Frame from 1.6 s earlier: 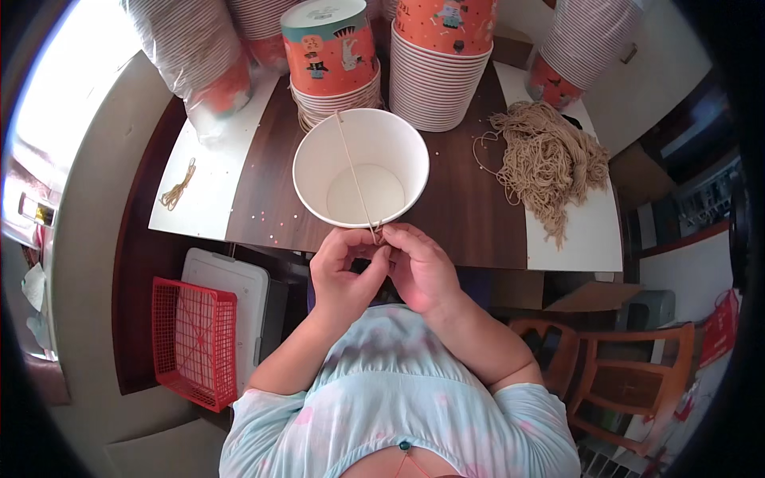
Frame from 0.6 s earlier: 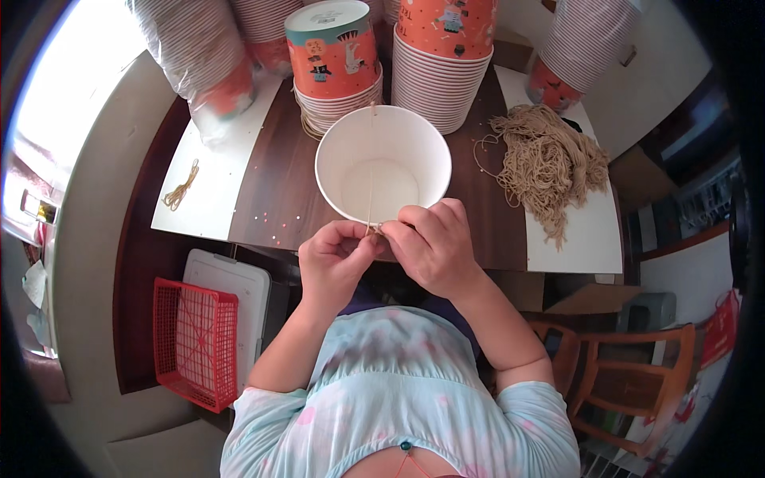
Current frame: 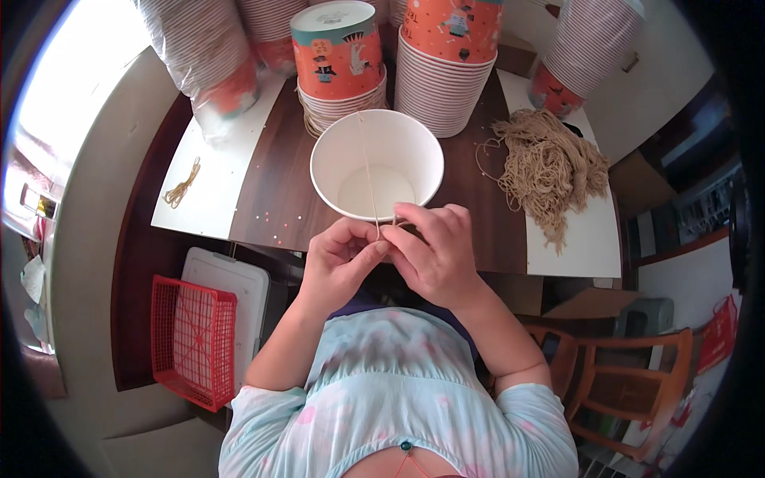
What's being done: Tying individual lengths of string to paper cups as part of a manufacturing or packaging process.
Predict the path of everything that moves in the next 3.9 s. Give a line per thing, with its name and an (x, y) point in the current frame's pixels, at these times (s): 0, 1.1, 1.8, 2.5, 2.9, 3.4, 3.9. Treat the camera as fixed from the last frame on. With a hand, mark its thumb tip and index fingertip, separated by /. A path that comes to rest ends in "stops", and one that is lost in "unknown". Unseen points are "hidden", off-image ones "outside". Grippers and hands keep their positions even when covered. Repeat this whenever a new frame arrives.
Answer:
orange printed paper cup: (377, 166) (406, 169) outside (340, 47) stops
orange printed paper cup: (452, 27) (452, 27) (452, 27) (449, 12) outside (415, 144) (396, 169)
length of tan twine: (373, 197) (341, 221) hidden hidden hidden hidden hidden
left hand: (381, 246)/(379, 237) (320, 231)/(328, 240) (314, 38)/outside (427, 67)/(363, 3) (455, 66)/(401, 16) (416, 203)/(406, 191) (399, 231)/(403, 211)
right hand: (395, 245)/(393, 228) (461, 147)/(468, 118) (334, 11)/outside outside unknown

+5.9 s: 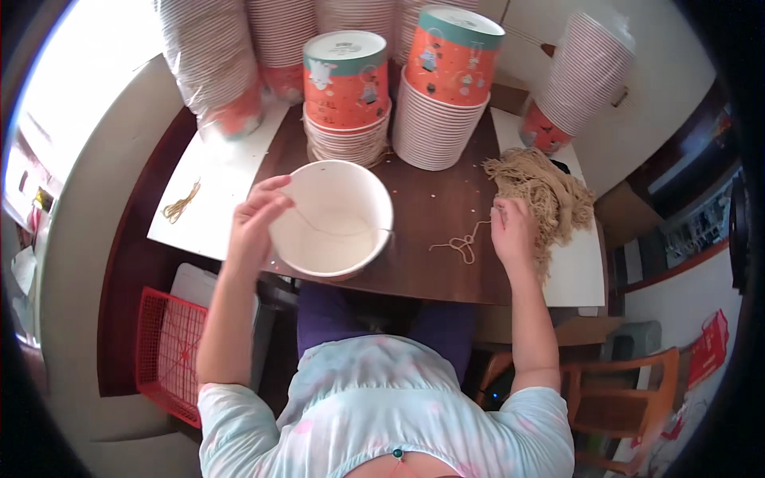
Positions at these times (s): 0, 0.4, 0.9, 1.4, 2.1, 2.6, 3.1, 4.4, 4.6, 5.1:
orange printed paper cup: (331, 220) (432, 263) (430, 206) (430, 206) (430, 206) (430, 206) (428, 205) (417, 197) (415, 205) (407, 208)
length of tan twine: (332, 234) (402, 237) (403, 214) (423, 270) (426, 297) (436, 175) (395, 176) (409, 244) (399, 265) (388, 255)
left hand: (286, 198)/(292, 202) (388, 225)/(395, 221) (390, 216)/(392, 218) (415, 274)/(420, 275) (417, 301)/(416, 302) (367, 172)/(368, 162) (378, 174)/(383, 170) (380, 247)/(391, 232) (390, 269)/(392, 249) (382, 267)/(379, 250)
right hand: (491, 213)/(491, 207) (397, 248)/(389, 187) (404, 216)/(365, 180) (434, 280)/(433, 267) (434, 306)/(438, 298) (417, 178)/(419, 180) (400, 175)/(401, 181) (421, 252)/(426, 250) (393, 289)/(397, 285) (402, 262)/(400, 254)

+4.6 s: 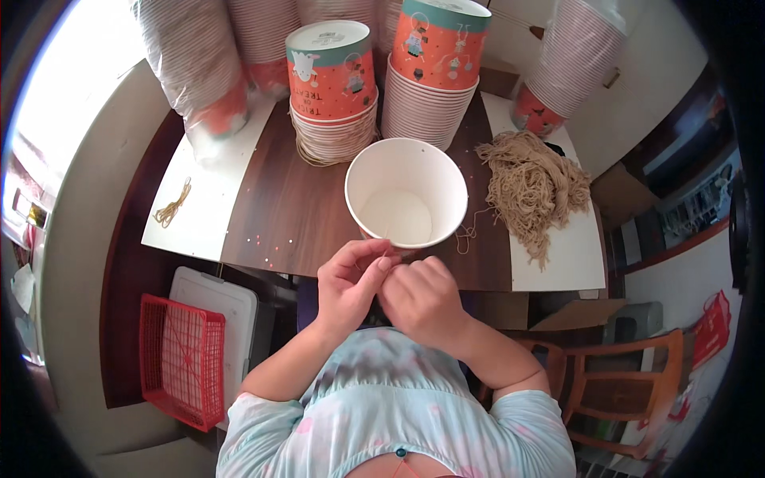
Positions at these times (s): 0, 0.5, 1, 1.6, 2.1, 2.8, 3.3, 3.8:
orange printed paper cup: (405, 194) (396, 197) (370, 193) (365, 193) (357, 193) (345, 191) (338, 193) (342, 201)
length of tan twine: (392, 257) (380, 247) (374, 251) (365, 253) (369, 252) (364, 249) (367, 242) (382, 273)
left hand: (383, 262)/(384, 241) (375, 260)/(370, 242) (370, 257)/(353, 246) (362, 260)/(343, 245) (366, 265)/(363, 261) (359, 264)/(357, 263) (354, 258)/(352, 256) (378, 291)/(379, 295)
right hand: (388, 282)/(392, 278) (396, 254)/(393, 245) (383, 260)/(384, 247) (377, 255)/(363, 251) (381, 253)/(373, 249) (384, 259)/(378, 244) (396, 239)/(391, 229) (374, 252)/(374, 246)

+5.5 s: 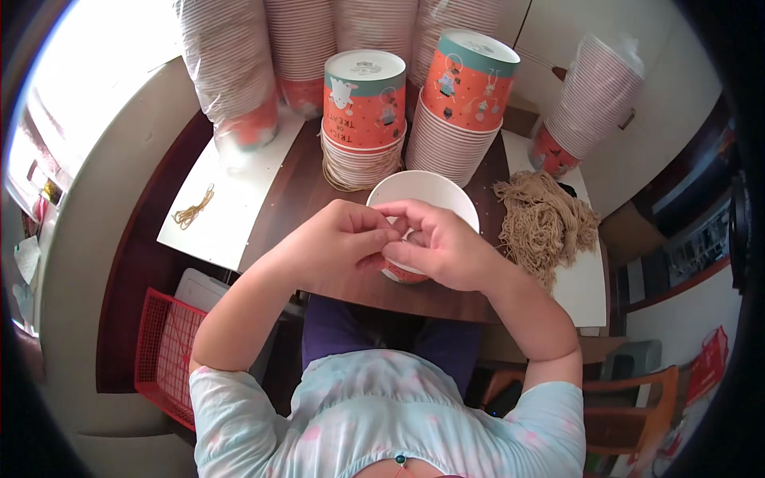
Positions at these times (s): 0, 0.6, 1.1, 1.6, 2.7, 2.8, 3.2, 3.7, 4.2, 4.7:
orange printed paper cup: (422, 215) (422, 215) (422, 215) (413, 223) (441, 251) (443, 251) (443, 250) (428, 250) (372, 238) (386, 235)
length of tan twine: (399, 234) (397, 244) (429, 244) (424, 243) (395, 268) (395, 262) (384, 257) (392, 286) (364, 275) (375, 251)
left hand: (392, 233)/(397, 247) (388, 244)/(390, 247) (351, 193)/(354, 188) (368, 200)/(378, 194) (390, 267)/(400, 267) (390, 270)/(396, 270) (385, 279)/(385, 276) (381, 291)/(379, 285) (371, 292)/(370, 291) (374, 295)/(374, 285)
right hand: (388, 257)/(376, 214) (403, 249)/(402, 243) (396, 199)/(396, 202) (386, 197)/(389, 202) (398, 274)/(402, 265) (388, 267)/(395, 257) (398, 290)/(403, 284) (407, 309)/(407, 307) (395, 290)/(377, 287) (391, 279)/(379, 280)

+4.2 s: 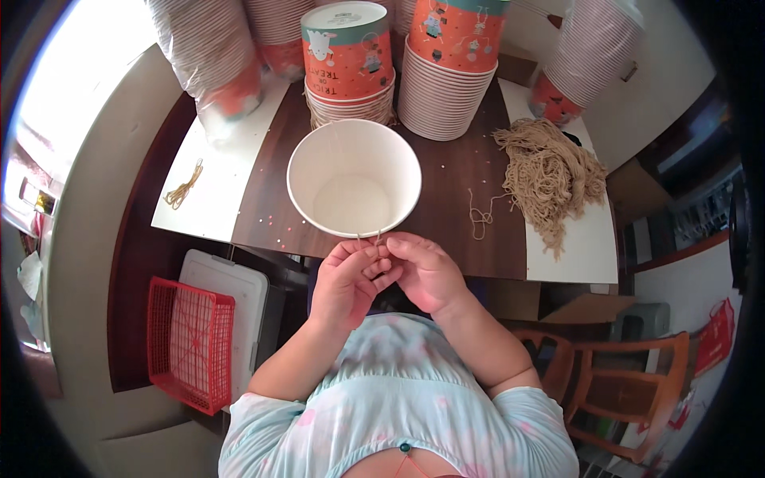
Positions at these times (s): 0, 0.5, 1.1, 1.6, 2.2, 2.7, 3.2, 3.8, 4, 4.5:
orange printed paper cup: (354, 178) (370, 175) (370, 175) (365, 176) (363, 174) (380, 170) (345, 135) (351, 28) (348, 47) (350, 46)
orange printed paper cup: (457, 32) (457, 32) (457, 32) (457, 32) (457, 32) (457, 32) (457, 32) (457, 32) (457, 32) (456, 15)
length of tan twine: (360, 231) (370, 204) (364, 209) (355, 219) (357, 201) (319, 191) (329, 237) hidden hidden hidden
left hand: (369, 249)/(368, 248) (373, 251)/(371, 241) (364, 246)/(366, 242) (358, 239)/(359, 234) (364, 246)/(363, 251) (303, 205)/(308, 215) (260, 180)/(289, 161) (359, 58)/(296, 21) (366, 72)/(299, 41) (496, 408)/(546, 341)
right hand: (394, 245)/(375, 243) (389, 233)/(377, 235) (391, 238)/(380, 236) (405, 240)/(403, 231) (372, 251)/(370, 236) (374, 234)/(375, 224) (429, 136)/(411, 101) (364, 50)/(389, 23) (370, 76)/(386, 62) outside

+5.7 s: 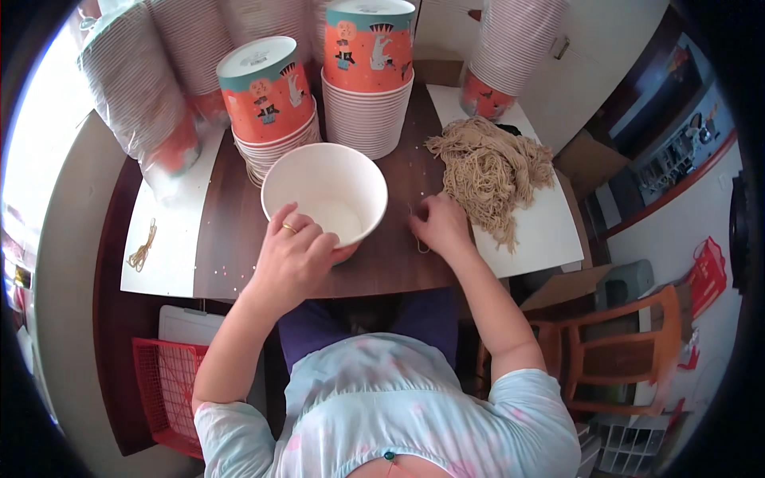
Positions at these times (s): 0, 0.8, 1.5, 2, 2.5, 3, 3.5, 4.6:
orange printed paper cup: (325, 201) (329, 206) (329, 206) (329, 206) (329, 206) (328, 207) (335, 228) (360, 233)
length of tan twine: (421, 235) (388, 313) (342, 303) (363, 329) (361, 329) (381, 246) (379, 279) (375, 293)
left hand: (329, 255)/(330, 240) (374, 299)/(376, 304) (293, 289)/(293, 289) (354, 336)/(355, 327) (355, 334)/(354, 328) (279, 195)/(271, 176) (281, 203)/(285, 204) (291, 220)/(299, 222)
right hand: (413, 215)/(422, 208) (391, 294)/(391, 292) (422, 349)/(411, 337) (369, 340)/(360, 312) (380, 331)/(371, 324) (355, 170)/(360, 166) (363, 183)/(367, 182) (336, 216)/(341, 214)

